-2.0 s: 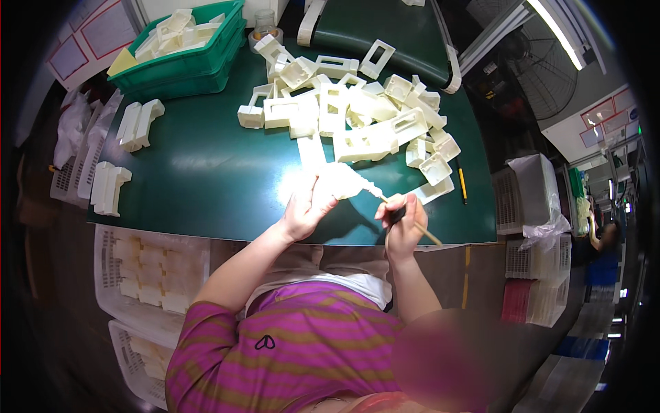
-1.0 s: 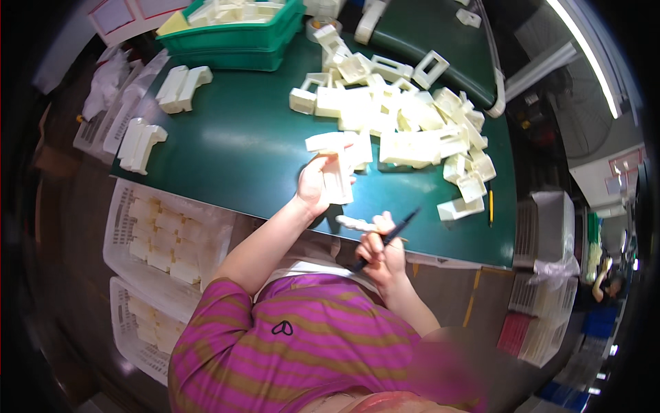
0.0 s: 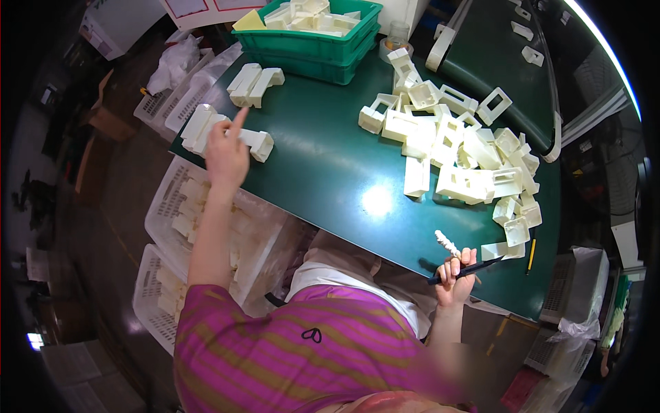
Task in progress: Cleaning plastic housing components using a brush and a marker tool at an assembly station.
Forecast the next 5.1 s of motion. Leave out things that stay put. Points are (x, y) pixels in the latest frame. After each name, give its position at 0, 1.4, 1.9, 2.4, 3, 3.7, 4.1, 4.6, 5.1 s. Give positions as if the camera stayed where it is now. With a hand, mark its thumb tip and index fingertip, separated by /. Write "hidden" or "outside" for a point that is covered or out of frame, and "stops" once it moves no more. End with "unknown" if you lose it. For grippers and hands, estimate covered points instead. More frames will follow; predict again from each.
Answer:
wooden swab brush with white tip: (457, 254) (452, 256) (467, 250) (470, 245) (461, 245) (479, 253) (460, 250) (448, 254) (465, 248)
black pen-shaped trimming tool: (467, 271) (464, 272) (460, 250) (461, 234) (451, 230) (472, 269) (458, 262) (448, 277) (476, 260)
white plastic housing: (251, 141) (221, 142) stops
white plastic housing: (417, 176) (414, 157) (426, 252) (422, 219) (423, 229) (424, 215) (422, 198) (420, 198) (421, 213)
left hand: (243, 141)/(247, 113) (396, 162)/(403, 148) (416, 235)/(428, 240) (418, 201)/(439, 209) (426, 218)/(438, 214) (432, 219)/(441, 206) (423, 205)/(429, 188) (422, 205)/(426, 188) (423, 217)/(431, 206)
right hand: (476, 250)/(466, 261) (475, 253)/(460, 264) (442, 248)/(458, 239) (464, 245)/(468, 225) (453, 247)/(456, 228) (489, 256)/(482, 238) (475, 250)/(460, 253) (466, 263)/(449, 262) (486, 238)/(471, 251)

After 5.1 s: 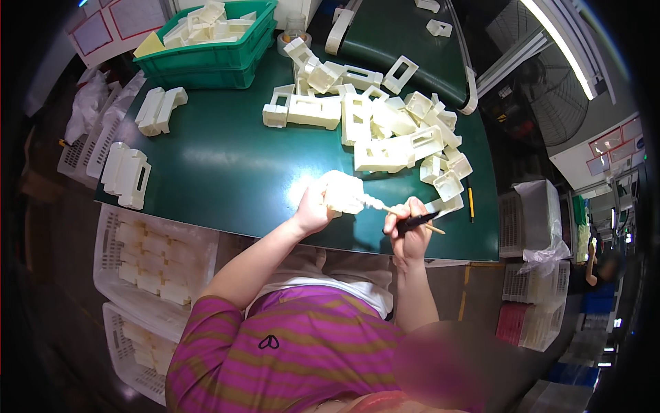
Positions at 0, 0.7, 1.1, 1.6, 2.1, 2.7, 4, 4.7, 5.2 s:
wooden swab brush with white tip: (399, 214) (392, 199) (390, 218) (366, 225) (379, 219) (392, 216) (395, 216) (389, 216) (380, 201)
black pen-shaped trimming tool: (414, 222) (408, 210) (391, 234) (379, 246) (394, 236) (414, 229) (414, 231) (410, 229) (370, 223)
white plastic housing: (343, 193) (352, 200) (339, 182) (305, 175) (328, 173) (350, 179) (173, 106) (180, 111) (180, 111)
white plastic housing: (277, 107) (277, 107) (277, 107) (277, 107) (277, 107) (277, 107) (277, 107) (248, 106) (342, 191)
left hand: (347, 197)/(352, 184) (352, 198)/(354, 182) (339, 184)/(341, 169) (307, 160)/(329, 146) (316, 166)/(331, 151) (333, 170)/(343, 160) (199, 134)/(189, 106) (227, 109)/(229, 101) (321, 149)/(355, 159)
right hand: (417, 198)/(406, 215) (416, 194)/(401, 201) (410, 213)/(393, 220) (390, 224)/(375, 232) (392, 210)/(391, 225) (416, 206)/(407, 221) (417, 206)/(407, 220) (413, 206)/(402, 220) (352, 223)/(370, 201)

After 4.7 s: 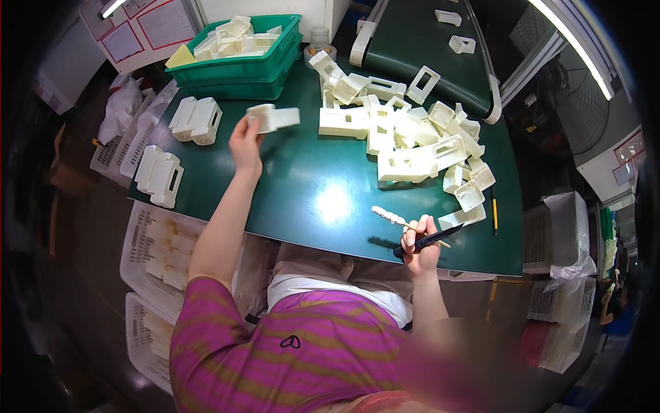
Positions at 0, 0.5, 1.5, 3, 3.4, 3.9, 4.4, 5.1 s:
wooden swab brush with white tip: (409, 226) (399, 210) (427, 224) (416, 239) (427, 234) (438, 226) (435, 226) (401, 235)
black pen-shaped trimming tool: (430, 240) (389, 232) (411, 212) (413, 262) (426, 254) (459, 241) (445, 253) (417, 256)
white plastic housing: (272, 118) (361, 199) (382, 207) (388, 192) (388, 193) (391, 208) (393, 201) (340, 187)
left hand: (254, 120)/(256, 112) (343, 159)/(376, 169) (374, 185)/(396, 191) (387, 208)/(382, 178) (385, 211)/(382, 179) (384, 218)/(394, 193) (394, 217)/(392, 187) (341, 169)/(364, 162)
right hand: (433, 217)/(422, 230) (371, 231)/(389, 210) (416, 224)/(419, 208) (437, 245)/(418, 246) (446, 234)/(426, 238) (464, 217)/(453, 233) (464, 232)/(442, 238) (428, 233)/(410, 243)

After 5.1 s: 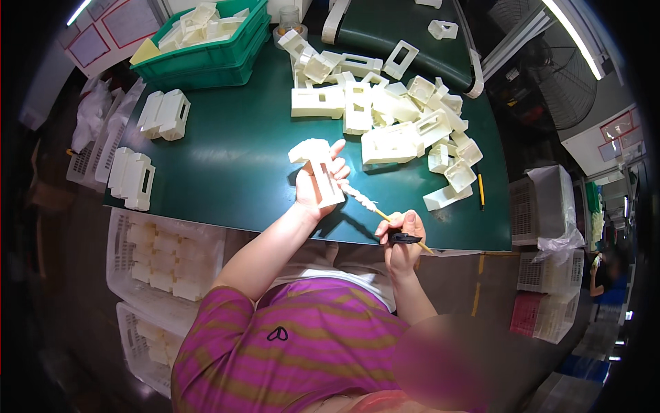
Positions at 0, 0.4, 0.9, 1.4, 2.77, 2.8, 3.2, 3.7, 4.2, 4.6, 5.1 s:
wooden swab brush with white tip: (387, 218) (372, 222) (399, 197) (393, 202) (414, 202) (413, 204) (412, 202) (423, 204) (417, 199) (421, 198) (421, 206)
black pen-shaped trimming tool: (404, 239) (398, 233) (412, 218) (411, 220) (401, 196) (400, 197) (397, 197) (421, 224) (421, 216) (430, 215) (442, 222)
white plastic housing: (319, 171) (314, 176) (205, 144) (149, 181) stops
white plastic housing: (318, 101) (318, 101) (318, 101) (318, 101) (362, 196) (364, 200) (365, 208) (364, 199) (363, 175) (365, 180) (379, 186)
left hand: (319, 152)/(343, 143) (315, 155)/(341, 149) (193, 157)/(190, 130) (254, 144)/(241, 104) (350, 172)/(377, 178) (352, 174)/(377, 179) (364, 188)/(377, 185) (359, 187)/(375, 175) (361, 183)/(365, 159) (358, 188)/(370, 163) (379, 206)/(377, 171)
right hand: (414, 214)/(396, 225) (396, 211)/(385, 227) (416, 191)/(414, 204) (415, 194)/(408, 209) (406, 207)/(407, 189) (405, 206)/(405, 189) (403, 210)/(404, 193) (426, 212)/(419, 197) (436, 197)/(419, 203) (447, 198)/(427, 203) (450, 197)/(435, 213)

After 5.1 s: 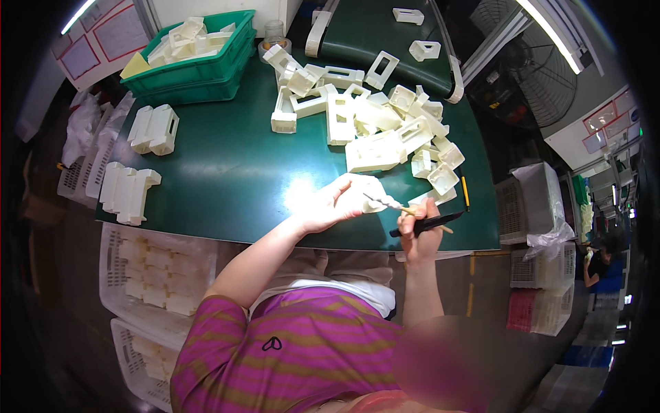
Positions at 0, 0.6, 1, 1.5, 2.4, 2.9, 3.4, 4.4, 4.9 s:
wooden swab brush with white tip: (406, 211) (395, 214) (412, 202) (369, 214) (384, 207) (380, 208) (378, 210) (447, 56) (346, 137)
black pen-shaped trimming tool: (428, 224) (410, 237) (423, 223) (384, 231) (400, 221) (400, 221) (401, 222) (432, 62) (340, 142)
white plastic housing: (364, 194) (356, 185) (339, 181) (305, 177) (315, 159) (232, 176) (182, 192) (157, 204) (157, 204)
white plastic housing: (424, 50) (424, 50) (424, 50) (424, 50) (424, 50) (424, 50) (424, 50) (423, 60) (321, 130)
left hand: (365, 213)/(362, 179) (360, 205)/(353, 170) (323, 165)/(349, 159) (305, 161)/(325, 145) (315, 156)/(313, 145) (217, 168)/(231, 151) (202, 207)/(197, 206) (298, 159)/(302, 165) (333, 171)/(304, 137)
right hand: (434, 199)/(420, 216) (431, 212)/(409, 222) (438, 208)/(420, 213) (395, 210)/(379, 218) (402, 198)/(399, 212) (400, 197)/(396, 212) (401, 198)/(396, 213) (424, 66)/(436, 58) (326, 166)/(334, 151)

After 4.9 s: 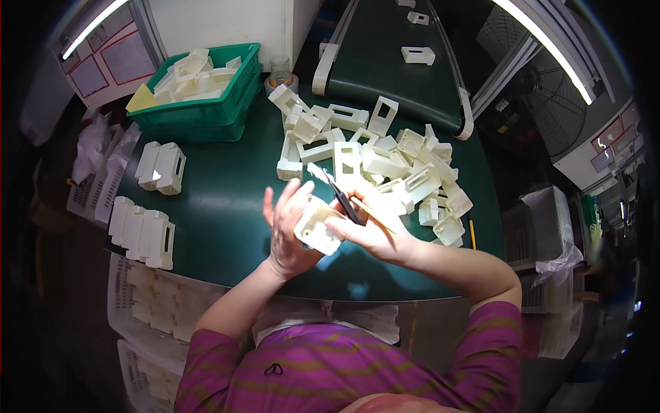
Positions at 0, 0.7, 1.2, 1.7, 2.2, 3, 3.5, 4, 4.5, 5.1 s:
wooden swab brush with white tip: (351, 197) (396, 256) (404, 248) (394, 263) (388, 262) (401, 251) (398, 246) (385, 261) (386, 257) (407, 245)
black pen-shaped trimming tool: (344, 202) (377, 247) (386, 240) (388, 290) (387, 286) (409, 264) (408, 262) (403, 279) (402, 279) (414, 245)
white plastic housing: (320, 225) (347, 249) (351, 254) (350, 246) (347, 239) (357, 251) (334, 236) (310, 227) (324, 230) (343, 237)
left hand: (337, 228)/(307, 200) (347, 239)/(358, 224) (353, 248)/(364, 229) (354, 250)/(357, 222) (353, 244)/(352, 215) (360, 269)/(357, 233) (333, 237)/(335, 216) (309, 212)/(328, 197) (323, 219)/(333, 201) (343, 232)/(339, 205)
right hand: (330, 229)/(338, 211) (387, 257)/(384, 243) (392, 253)/(392, 238) (404, 268)/(390, 258) (405, 266)/(389, 269) (423, 242)/(404, 254) (427, 244)/(408, 254) (418, 258)/(398, 269) (409, 252)/(407, 271) (396, 237)/(395, 233)

